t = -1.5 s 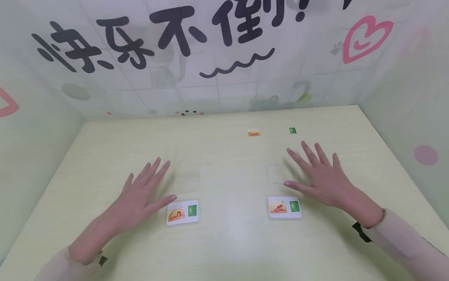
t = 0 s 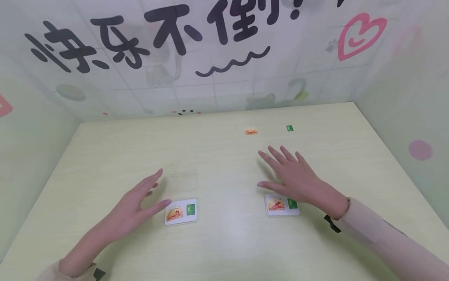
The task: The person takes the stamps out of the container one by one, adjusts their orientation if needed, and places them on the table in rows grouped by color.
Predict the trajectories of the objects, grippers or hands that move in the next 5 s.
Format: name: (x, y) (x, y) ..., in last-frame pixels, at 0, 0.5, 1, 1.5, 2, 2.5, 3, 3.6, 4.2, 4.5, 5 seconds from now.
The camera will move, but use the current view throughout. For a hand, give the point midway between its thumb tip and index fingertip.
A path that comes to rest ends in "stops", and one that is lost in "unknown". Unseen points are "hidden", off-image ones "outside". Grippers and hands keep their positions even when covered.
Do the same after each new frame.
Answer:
left hand: (160, 183) (162, 188) (163, 193) (162, 197) (164, 200) (164, 203) (164, 205) (165, 208) (166, 212) stops
right hand: (254, 168) (246, 169) (238, 172) (233, 174) (227, 177) (217, 183) (212, 189) (206, 192) (197, 199) (193, 201) (187, 203)

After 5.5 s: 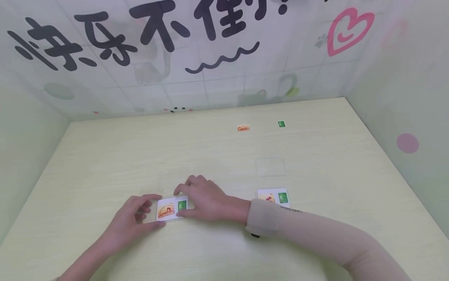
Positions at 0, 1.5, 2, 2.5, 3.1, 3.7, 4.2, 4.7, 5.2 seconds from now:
orange picture stamp: (166, 210) (166, 210) (165, 208) (166, 207) (169, 204) (174, 198) (178, 190) (181, 184) (183, 178)
right hand: (171, 205) (165, 209) (164, 207) (165, 206) (168, 203) (172, 197) (176, 189) (179, 183) (182, 178)

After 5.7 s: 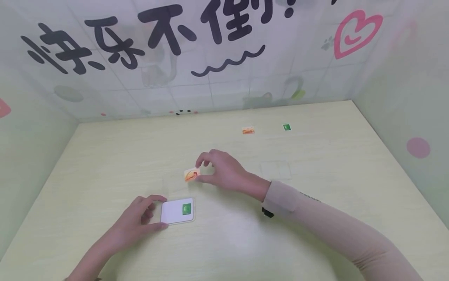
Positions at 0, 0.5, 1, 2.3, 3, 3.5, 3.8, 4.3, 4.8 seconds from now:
orange picture stamp: (192, 175) (195, 169) (199, 165) (206, 154) (210, 149) (215, 145) (217, 143) (222, 139) (225, 135)
right hand: (191, 174) (194, 170) (197, 165) (205, 154) (208, 150) (213, 145) (216, 143) (220, 139) (224, 135)

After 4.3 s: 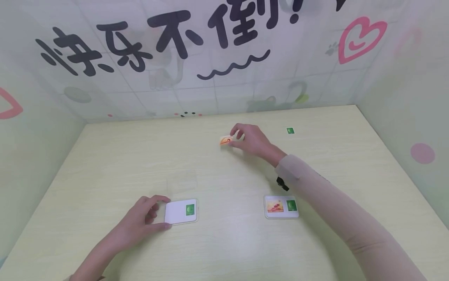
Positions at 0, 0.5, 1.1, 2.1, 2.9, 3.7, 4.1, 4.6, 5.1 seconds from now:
orange picture stamp: (226, 141) (229, 138) (233, 135) (237, 133) stops
right hand: (224, 141) (228, 138) (231, 135) (235, 134) (235, 134) (235, 134) (234, 134) (235, 133) (230, 139)

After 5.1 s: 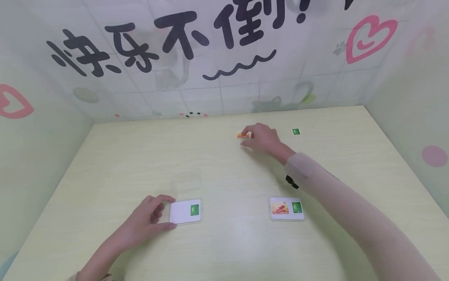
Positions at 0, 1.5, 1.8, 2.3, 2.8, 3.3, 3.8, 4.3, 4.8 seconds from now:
right hand: (235, 140) (214, 170) (211, 173) (203, 182) (193, 193) (191, 201) (190, 204) stops

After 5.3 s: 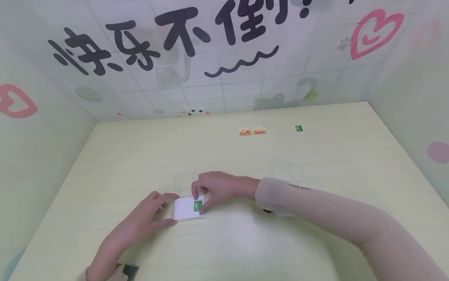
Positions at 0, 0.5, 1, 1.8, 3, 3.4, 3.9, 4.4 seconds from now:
small green stamp: (198, 205) (198, 205) (197, 207) (197, 198) (206, 193) (208, 189) (212, 184) (215, 180)
right hand: (193, 207) (193, 209) (193, 208) (192, 200) (202, 195) (202, 191) (206, 186) (210, 181)

